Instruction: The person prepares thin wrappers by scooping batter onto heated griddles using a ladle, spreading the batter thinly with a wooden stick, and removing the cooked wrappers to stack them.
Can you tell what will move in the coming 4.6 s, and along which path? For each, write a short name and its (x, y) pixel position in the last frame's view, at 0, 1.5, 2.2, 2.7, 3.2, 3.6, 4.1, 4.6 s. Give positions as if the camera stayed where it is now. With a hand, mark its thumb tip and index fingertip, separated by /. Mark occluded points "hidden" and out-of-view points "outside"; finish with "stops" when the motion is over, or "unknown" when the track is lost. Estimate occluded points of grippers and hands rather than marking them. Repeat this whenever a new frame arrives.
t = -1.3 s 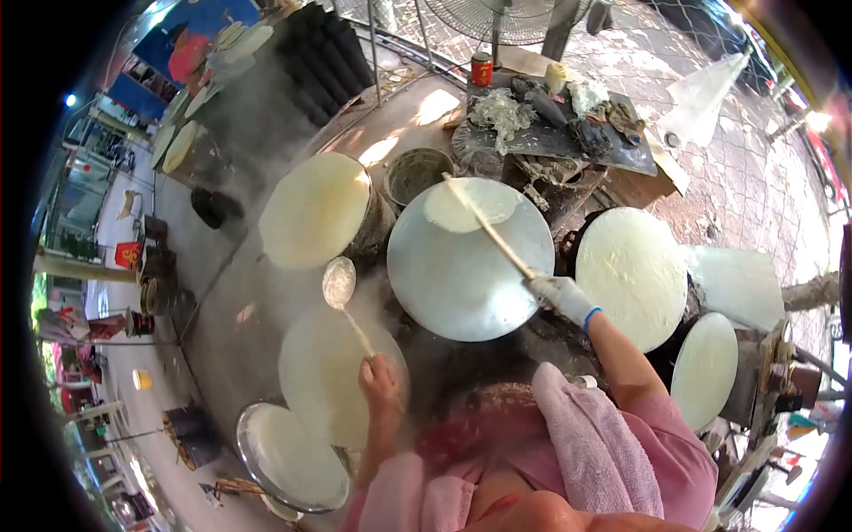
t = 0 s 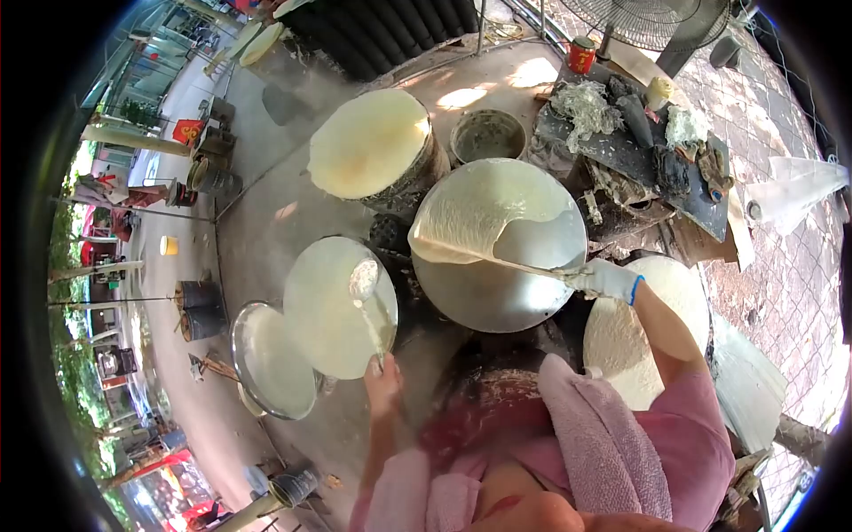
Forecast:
metal ladle: (367, 306) (340, 302) (362, 323) (381, 336) (372, 344) (411, 324) (467, 244) (462, 282)
flat wooden spreading stick: (499, 262) (431, 263) (518, 306) (522, 280) (530, 196) (545, 281) (548, 281) (504, 306)
left hand: (388, 351)/(391, 361) (349, 360)/(347, 366) (385, 389)/(384, 378) (403, 394)/(403, 391) (392, 399)/(393, 402) (429, 385)/(426, 386) (468, 281)/(464, 292) (464, 312)/(459, 319)
right hand: (568, 280)/(561, 277) (438, 330)/(449, 333) (522, 347)/(529, 353) (554, 348)/(565, 334) (552, 246)/(561, 230) (562, 353)/(558, 346) (567, 351)/(567, 342) (499, 380)/(504, 369)

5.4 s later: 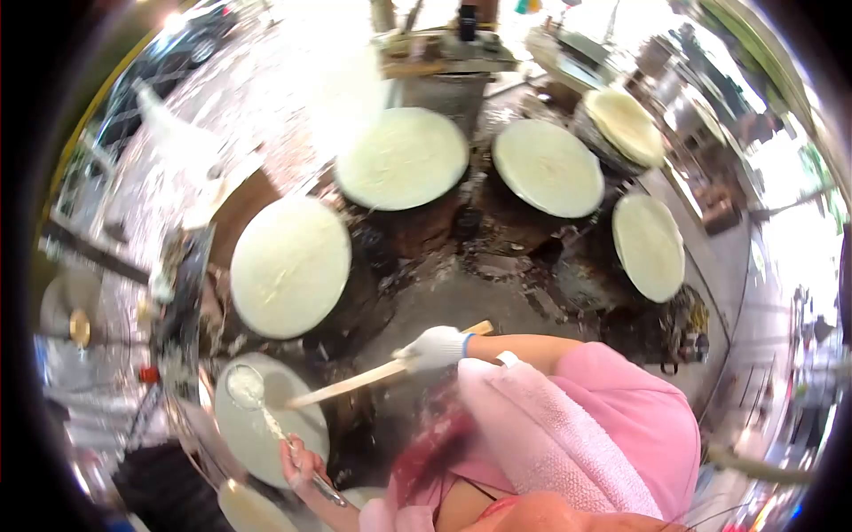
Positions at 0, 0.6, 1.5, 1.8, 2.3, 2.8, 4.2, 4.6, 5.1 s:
metal ladle: (268, 418) (505, 158) (489, 116) (481, 118) (471, 121) (459, 127) (614, 164) (583, 147) (542, 123)
flat wooden spreading stick: (379, 372) (603, 130) (584, 123) (596, 125) (543, 97) (537, 80) (695, 240) (663, 188) (640, 160)
thin round wrapper: (547, 168) (547, 168) (549, 165) (545, 171) (541, 175) (555, 148) (641, 249) (656, 234) (660, 226)
left hand: (277, 445)/(290, 435) (491, 188)/(516, 189) (477, 131)/(495, 136) (471, 133)/(488, 138) (467, 140)/(483, 144) (454, 146)/(471, 148) (609, 175)/(619, 183) (576, 159)/(586, 169) (533, 134)/(542, 144)
right hand: (408, 368)/(399, 354) (605, 173)/(622, 164) (602, 174)/(602, 162) (608, 174)/(612, 167) (580, 128)/(574, 119) (586, 117)/(585, 102) (678, 274)/(683, 272) (656, 234)/(666, 234) (643, 203)/(650, 204)

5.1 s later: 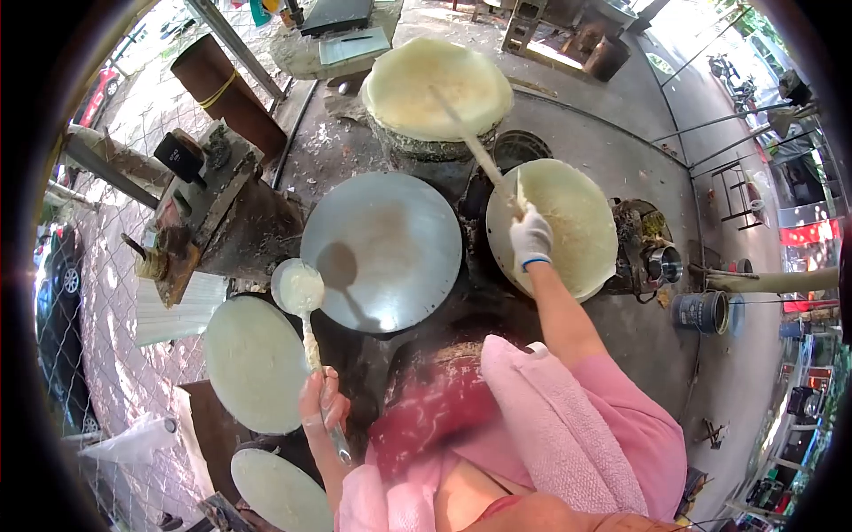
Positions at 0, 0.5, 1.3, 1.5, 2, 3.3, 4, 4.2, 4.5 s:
metal ladle: (307, 332) (313, 317) (340, 322) (353, 315) (437, 230) (437, 309) (401, 344) stops
flat wooden spreading stick: (479, 152) (582, 108) (517, 17) (507, 52) (523, 121) (495, 358) (459, 385) (450, 388) (443, 393)
thin round wrapper: (556, 229) (645, 216) (427, 69) (432, 91) stops
dark oiling rag: hidden hidden hidden hidden hidden hidden (605, 197) (614, 260) (535, 289)
left hand: (311, 372)/(329, 371) (309, 351)/(327, 353) (353, 369)/(374, 359) (369, 365)/(391, 353) (438, 271)/(459, 272) (442, 352)/(467, 346) (409, 385)/(433, 379) (399, 381)/(423, 373) (395, 385)/(419, 376)
right hand: (517, 217)/(527, 206) (648, 162)/(639, 146) (493, 62)/(494, 64) (492, 93)/(495, 91) (532, 141)/(525, 120) (548, 298)/(535, 293) (605, 200)/(608, 195) (610, 269)/(618, 260) (531, 304)/(529, 294)

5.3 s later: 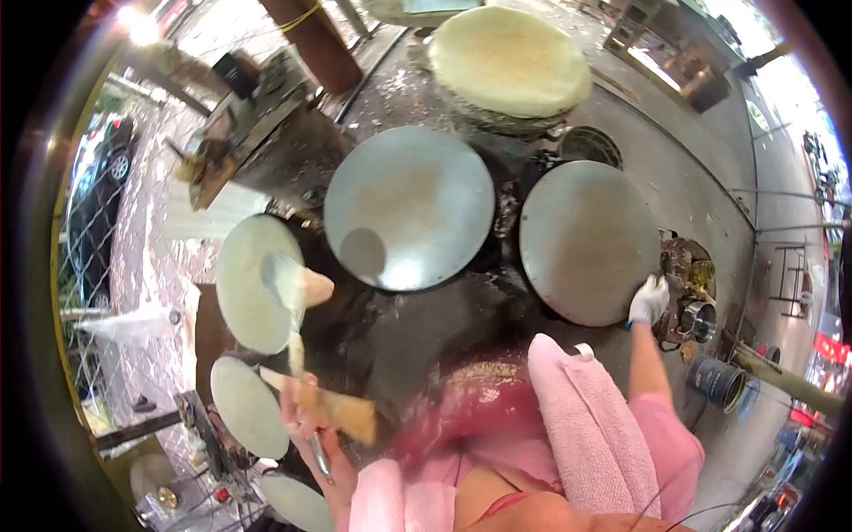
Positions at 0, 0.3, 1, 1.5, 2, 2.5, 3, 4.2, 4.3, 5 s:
metal ladle: (294, 339) (245, 346) (238, 349) (256, 382) (324, 406) (451, 457) outside (538, 530) (544, 531) outside
flat wooden spreading stick: (324, 404) (286, 401) (277, 390) (293, 427) (366, 449) (488, 493) outside outside (535, 518) outside
dark oiling rag: (658, 275) (448, 295) (391, 120) (452, 248) (534, 302) (683, 264) hidden hidden hidden hidden
left hand: (280, 382)/(302, 377) (239, 385)/(255, 387) (243, 389)/(253, 381) (257, 414)/(270, 414) (325, 446)/(342, 438) (481, 503)/(451, 489) outside (544, 529)/(553, 523) (551, 529)/(557, 522) outside
right hand: (652, 278)/(658, 277) (449, 315)/(444, 301) (390, 122)/(396, 121) (450, 263)/(453, 250) (517, 331)/(537, 293) (677, 274)/(690, 264) (637, 315)/(643, 289) (539, 531)/(519, 528) (558, 505)/(543, 500) outside

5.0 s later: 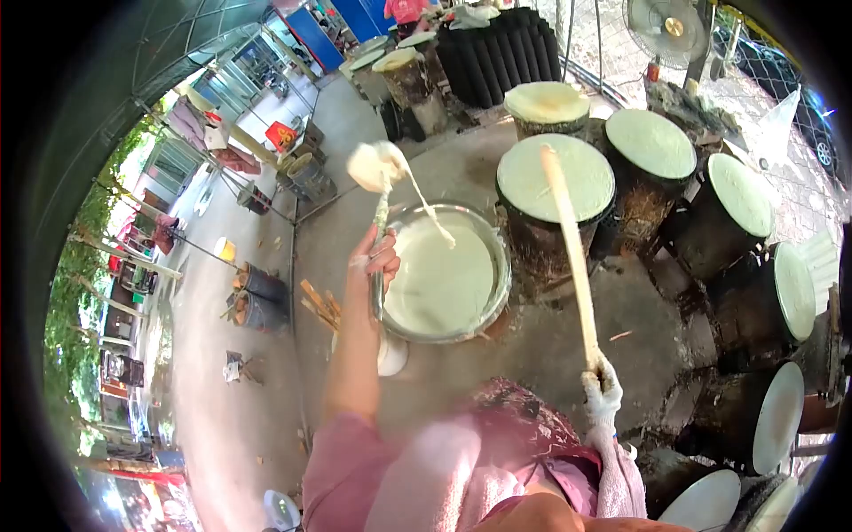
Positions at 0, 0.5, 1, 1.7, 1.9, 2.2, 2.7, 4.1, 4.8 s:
metal ladle: (382, 209) (516, 221) (790, 360) (792, 431) (826, 396) (824, 379) (823, 348) (811, 339) (807, 358)
flat wooden spreading stick: (575, 259) (656, 307) (738, 460) (775, 462) (784, 449) (784, 448) (793, 429) stops
left hand: (372, 226)/(387, 231) (500, 232)/(507, 253) (784, 358)/(773, 370) (785, 423)/(790, 421) (817, 392)/(820, 388) (818, 372)/(817, 370) (814, 345)/(812, 341) (803, 344)/(801, 343) (800, 354)/(800, 348)
right hand: (586, 376)/(595, 354) (638, 388)/(649, 380) (693, 479)/(693, 484) (757, 455)/(753, 471) (775, 431)/(767, 438) (775, 430)/(769, 438) (781, 432)/(775, 434) (779, 463)/(776, 461) (771, 468)/(770, 466)

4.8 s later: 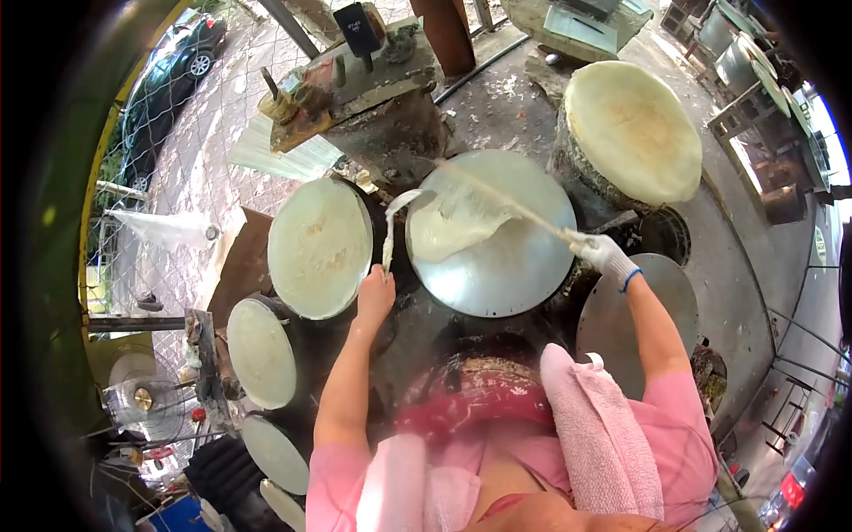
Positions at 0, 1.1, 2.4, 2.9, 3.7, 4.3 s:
metal ladle: (389, 239) (322, 286) (378, 325) (398, 320) (484, 249) (490, 250)
flat wooden spreading stick: (506, 202) (482, 281) (534, 222) (576, 264) (517, 275) (496, 305)
left hand: (391, 273)/(382, 275) (323, 332)/(324, 333) (390, 374)/(390, 376) (406, 370)/(407, 372) (482, 270)/(477, 273) (471, 267)/(475, 282)
right hand: (570, 251)/(564, 236) (464, 323)/(471, 327) (560, 294)/(582, 275) (557, 335)/(565, 321) (499, 352)/(501, 338) (494, 361)/(501, 346)

